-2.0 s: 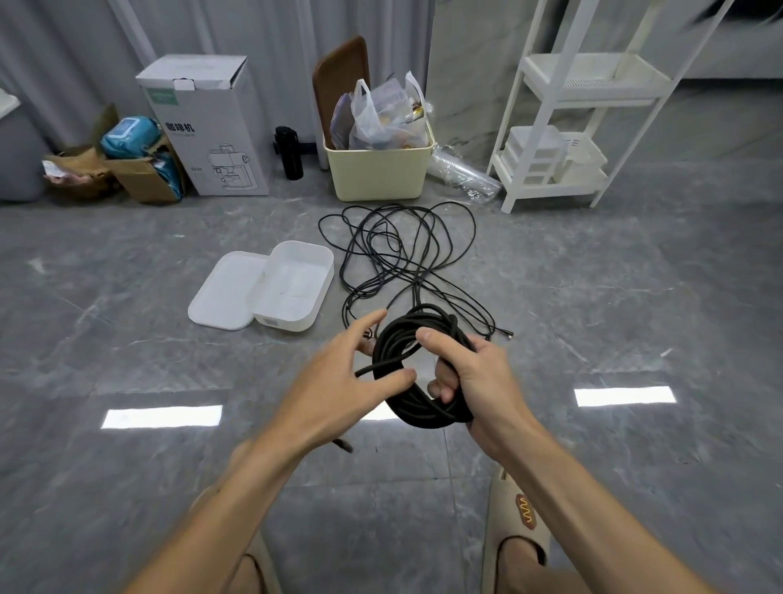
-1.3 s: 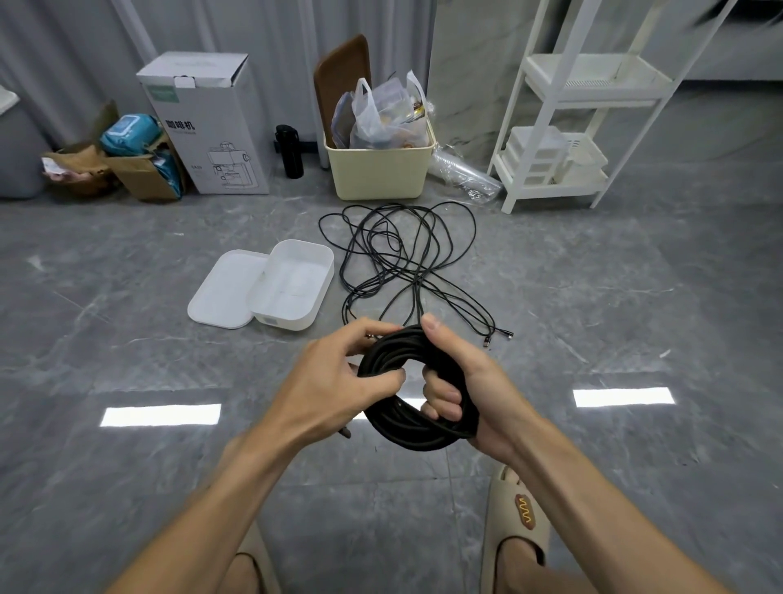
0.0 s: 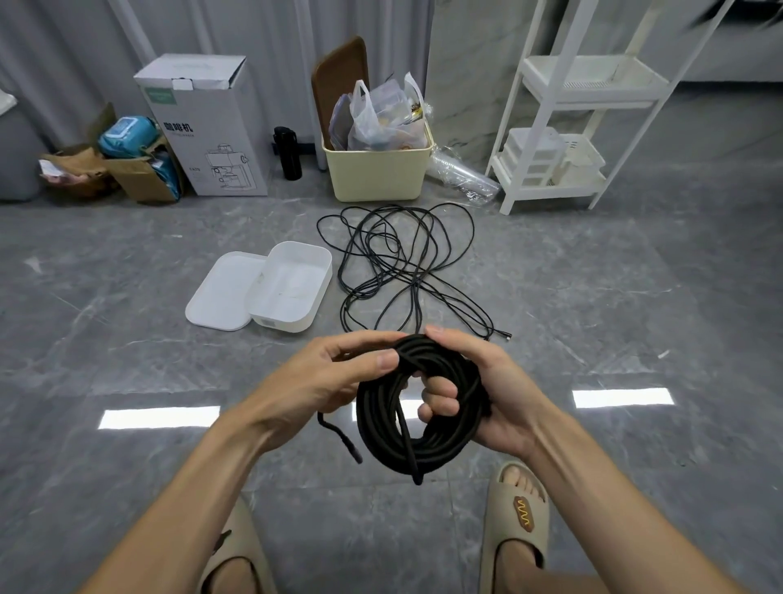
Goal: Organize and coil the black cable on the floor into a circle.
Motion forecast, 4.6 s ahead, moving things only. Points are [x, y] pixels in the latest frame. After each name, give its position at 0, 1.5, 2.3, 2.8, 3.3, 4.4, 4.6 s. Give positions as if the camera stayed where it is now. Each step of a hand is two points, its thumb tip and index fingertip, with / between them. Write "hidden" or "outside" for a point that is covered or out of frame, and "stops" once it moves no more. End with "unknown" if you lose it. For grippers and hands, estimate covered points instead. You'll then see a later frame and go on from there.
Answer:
coiled black cable: [418, 405] [408, 390] [427, 361] [418, 368] [423, 380] stops
left hand: [397, 361]/[414, 336] [391, 388]/[377, 326] [413, 368]/[422, 367] [415, 365]/[441, 389] [406, 360]/[411, 400] [402, 348]/[403, 376] [406, 352]/[398, 372]
right hand: [423, 331]/[387, 353] [390, 351]/[387, 373] [421, 324]/[440, 357] [409, 327]/[438, 368] [401, 349]/[410, 357] [412, 338]/[419, 360] [413, 341]/[420, 364]

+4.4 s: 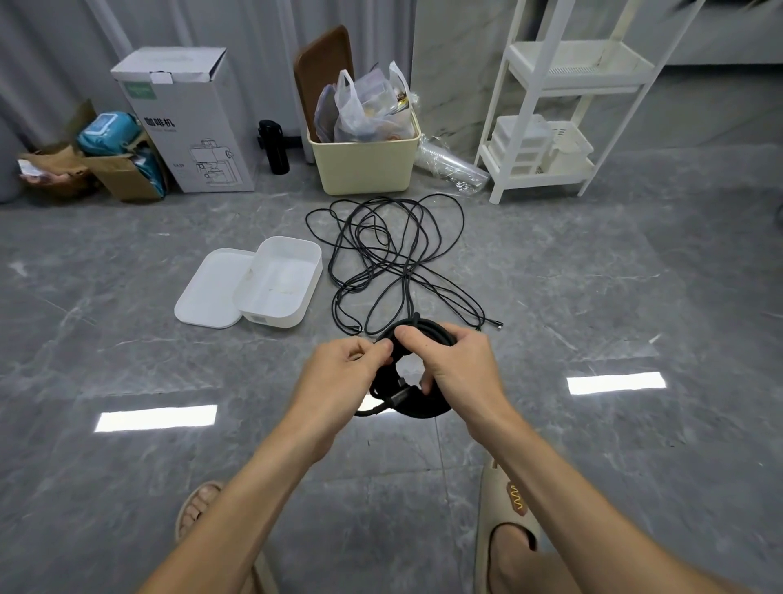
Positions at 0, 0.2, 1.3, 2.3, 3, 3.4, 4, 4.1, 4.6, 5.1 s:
coiled black cable: [414, 369] [412, 371] [402, 360] [395, 350] [388, 357] [395, 350] [398, 358] [400, 359] [408, 355] [412, 357]
left hand: [387, 338]/[389, 367] [390, 342]/[384, 362] [362, 320]/[385, 319] [397, 364]/[392, 338] [385, 380]/[378, 305] [396, 357]/[376, 301] [377, 346]/[375, 309] [375, 343]/[378, 312] [392, 349]/[374, 331] [374, 353]/[375, 360]
right hand: [397, 328]/[405, 350] [397, 331]/[405, 354] [417, 307]/[398, 330] [398, 315]/[394, 340] [392, 350]/[380, 348] [391, 350]/[386, 346] [387, 348]/[385, 341] [392, 353]/[388, 343] [392, 355]/[394, 333] [393, 359]/[395, 339]

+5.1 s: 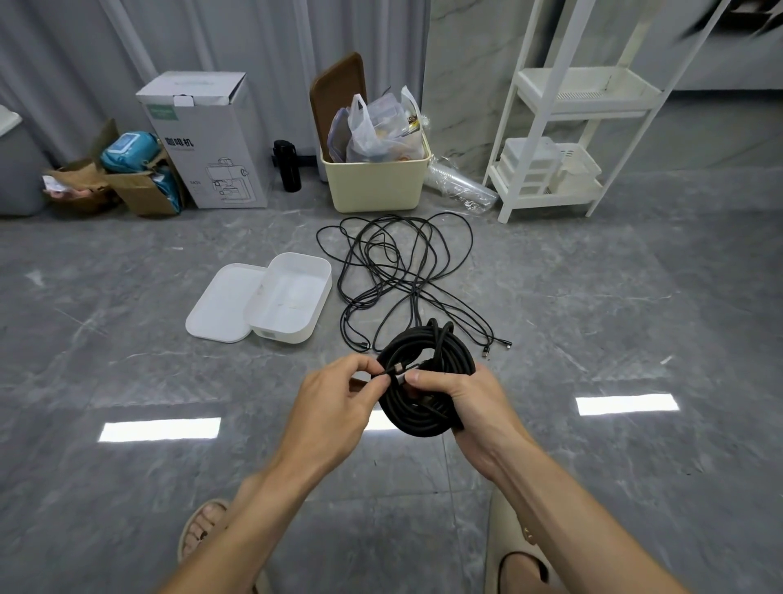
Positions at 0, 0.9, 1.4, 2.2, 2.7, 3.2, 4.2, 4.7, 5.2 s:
left hand: [386, 375]/[388, 382] [401, 383]/[384, 388] [406, 383]/[381, 386] [401, 380]/[390, 375] [394, 357]/[399, 357] [392, 371]/[398, 369] [393, 363]/[397, 370] [396, 371]/[380, 393] [394, 371]/[378, 399]
right hand: [405, 381]/[408, 360] [402, 390]/[413, 362] [407, 390]/[406, 375] [413, 369]/[410, 365] [419, 361]/[428, 351] [410, 375]/[417, 358] [407, 373]/[408, 365] [402, 372]/[412, 360] [412, 385]/[411, 373]

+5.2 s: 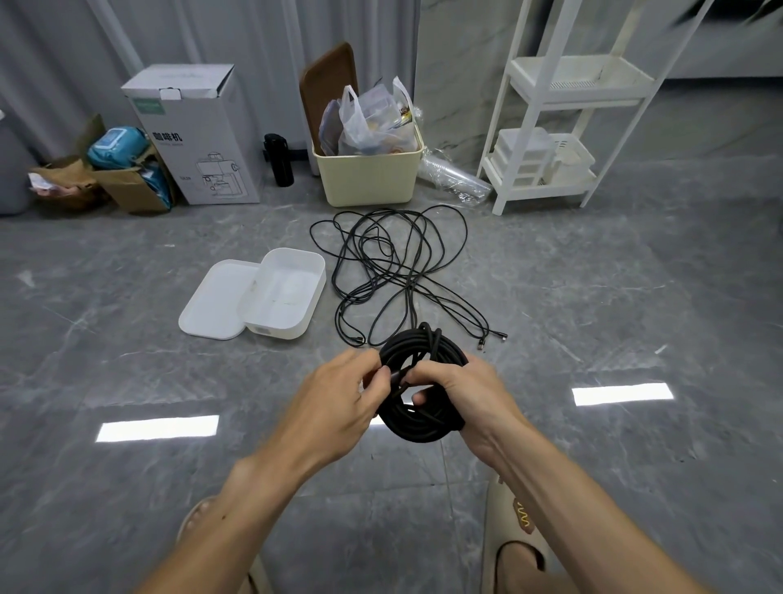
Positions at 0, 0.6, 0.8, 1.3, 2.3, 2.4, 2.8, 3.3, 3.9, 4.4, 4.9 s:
coiled black cable: [422, 383] [405, 388] [405, 402] [407, 406] [385, 377] [388, 390] [404, 413] [402, 382] [406, 381] [405, 375] [412, 390]
left hand: [386, 365]/[370, 393] [425, 394]/[399, 331] [407, 414]/[410, 342] [393, 393]/[416, 330] [383, 352]/[392, 364] [372, 324]/[390, 359] [397, 333]/[382, 391] [374, 333]/[391, 364] [372, 314]/[402, 357] [365, 318]/[392, 338] [449, 461]/[416, 318]
right hand: [405, 378]/[403, 366] [399, 338]/[389, 364] [401, 343]/[400, 381] [414, 329]/[421, 382] [402, 326]/[369, 347] [386, 351]/[375, 359] [399, 324]/[381, 375] [416, 315]/[382, 345] [413, 311]/[405, 346] [417, 311]/[373, 334] [419, 334]/[375, 340]

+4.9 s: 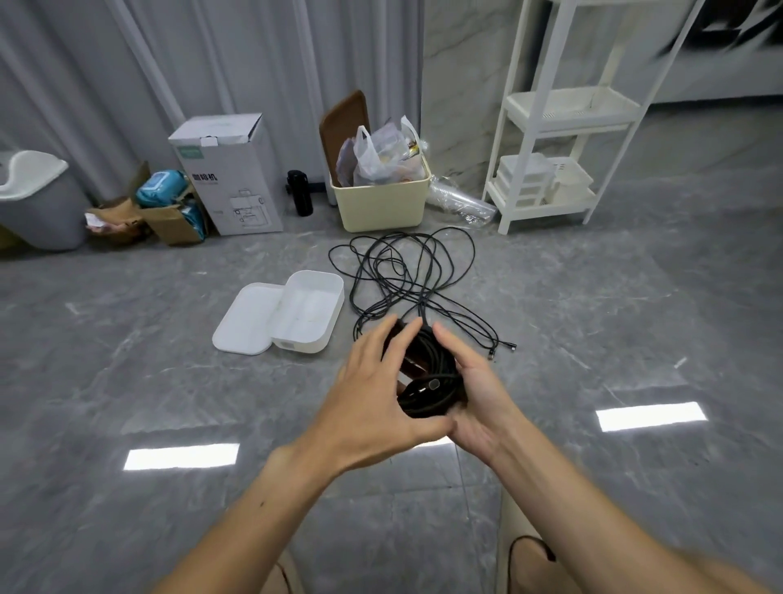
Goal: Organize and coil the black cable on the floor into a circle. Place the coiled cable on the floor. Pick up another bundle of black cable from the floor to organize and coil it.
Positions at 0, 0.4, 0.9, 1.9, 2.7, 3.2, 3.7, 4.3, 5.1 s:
coiled black cable: [422, 371] [385, 369] [262, 342] [255, 400] [246, 408] [246, 408] [246, 408] hidden hidden
tangled black cable bundle: [409, 282] [409, 282] [409, 282] [409, 282] [409, 282] [409, 282] [407, 290] [405, 274] [391, 91]
left hand: [453, 422]/[423, 310] [402, 416]/[398, 322] [281, 360]/[259, 315] [274, 405]/[243, 383] [375, 337]/[350, 296] [419, 365]/[414, 348] [414, 346]/[409, 341] [419, 146]/[412, 148] unknown
right hand: [426, 324]/[390, 332] [387, 329]/[360, 338] [288, 341]/[300, 328] [279, 398]/[288, 373] [405, 338]/[417, 313] [422, 362]/[427, 338] [424, 353]/[426, 333] [424, 145]/[419, 142] unknown

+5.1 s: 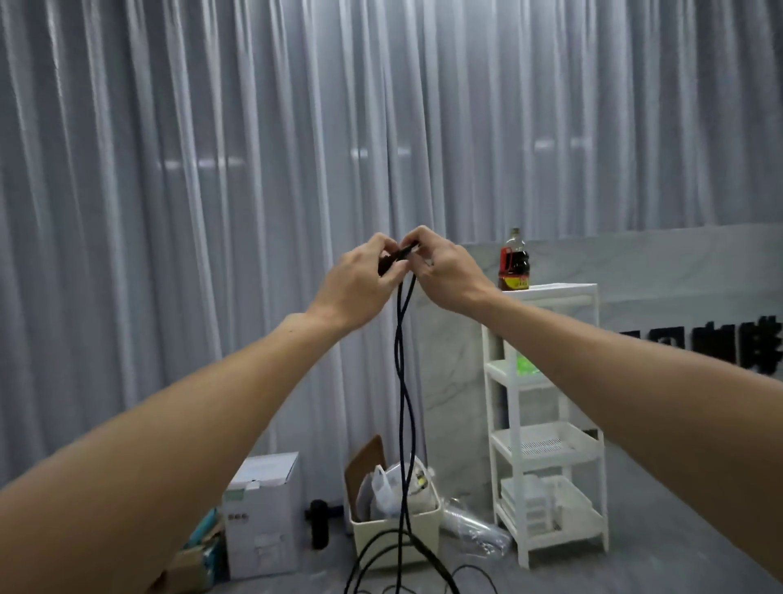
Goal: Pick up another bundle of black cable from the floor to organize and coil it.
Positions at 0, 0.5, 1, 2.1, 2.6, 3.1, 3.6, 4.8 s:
tangled black cable bundle: [403, 514] [438, 400] [431, 400] outside outside [399, 586] outside [435, 589]
left hand: [407, 254]/[399, 254] [417, 161]/[416, 186] [386, 139]/[393, 144] [440, 393]/[459, 384] [417, 280]/[425, 314] [440, 267]/[439, 298] [448, 404]/[458, 402] [400, 389]/[406, 380]
right hand: [410, 248]/[400, 253] [420, 147]/[411, 154] [439, 164]/[418, 163] [436, 269]/[425, 280] [444, 286]/[428, 271] [458, 282]/[440, 298] [466, 240]/[442, 266] [420, 419]/[415, 439]

